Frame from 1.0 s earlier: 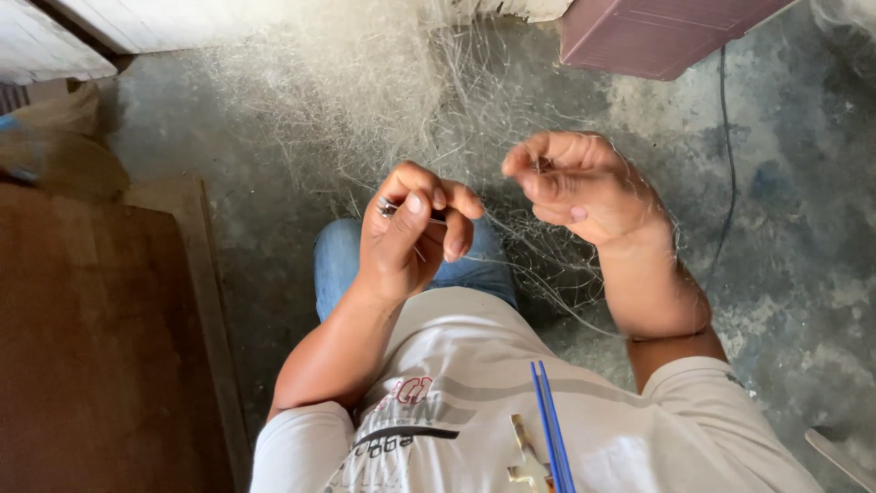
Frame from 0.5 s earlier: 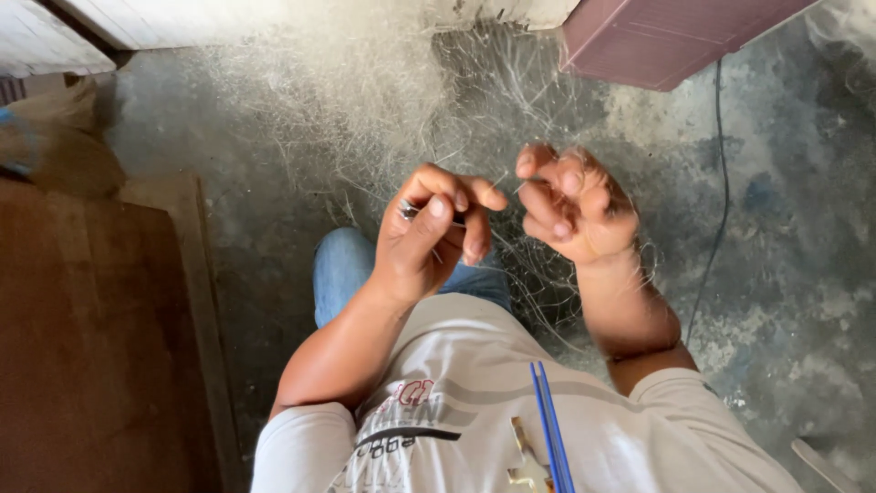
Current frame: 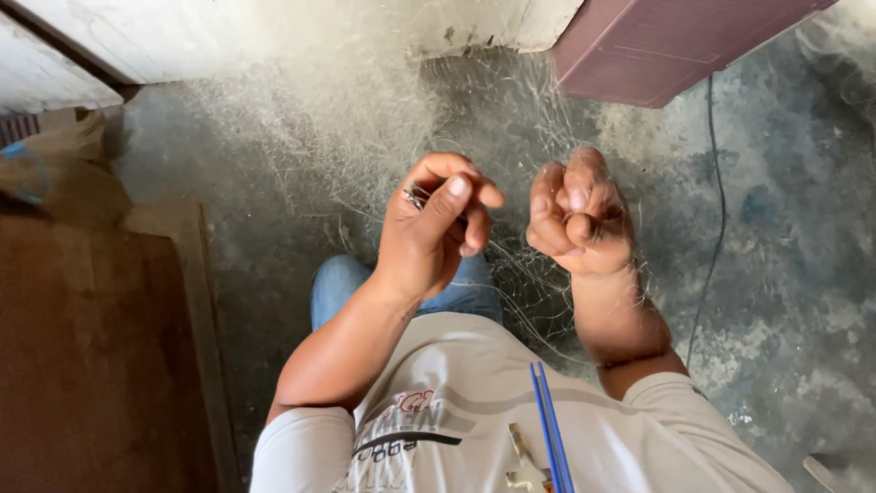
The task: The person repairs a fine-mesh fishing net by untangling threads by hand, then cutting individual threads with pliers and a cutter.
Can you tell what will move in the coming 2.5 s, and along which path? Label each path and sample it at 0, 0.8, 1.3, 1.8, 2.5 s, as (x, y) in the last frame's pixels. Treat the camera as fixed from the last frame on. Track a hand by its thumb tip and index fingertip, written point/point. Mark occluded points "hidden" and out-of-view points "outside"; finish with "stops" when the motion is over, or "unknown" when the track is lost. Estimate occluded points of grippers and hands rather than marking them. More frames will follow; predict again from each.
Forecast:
fine-mesh translucent fishing net: (383, 116) (346, 120) (316, 169) (313, 174) (316, 144)
small metal thread cutter: (430, 205) (401, 254) (343, 294) (346, 294) hidden
left hand: (463, 182)/(471, 173) (435, 248)/(443, 237) (371, 283)/(381, 272) (371, 278)/(380, 261) outside
right hand: (582, 227)/(578, 203) (578, 230)/(525, 219) (530, 271)/(469, 254) (519, 266)/(462, 253) (634, 218)/(544, 199)

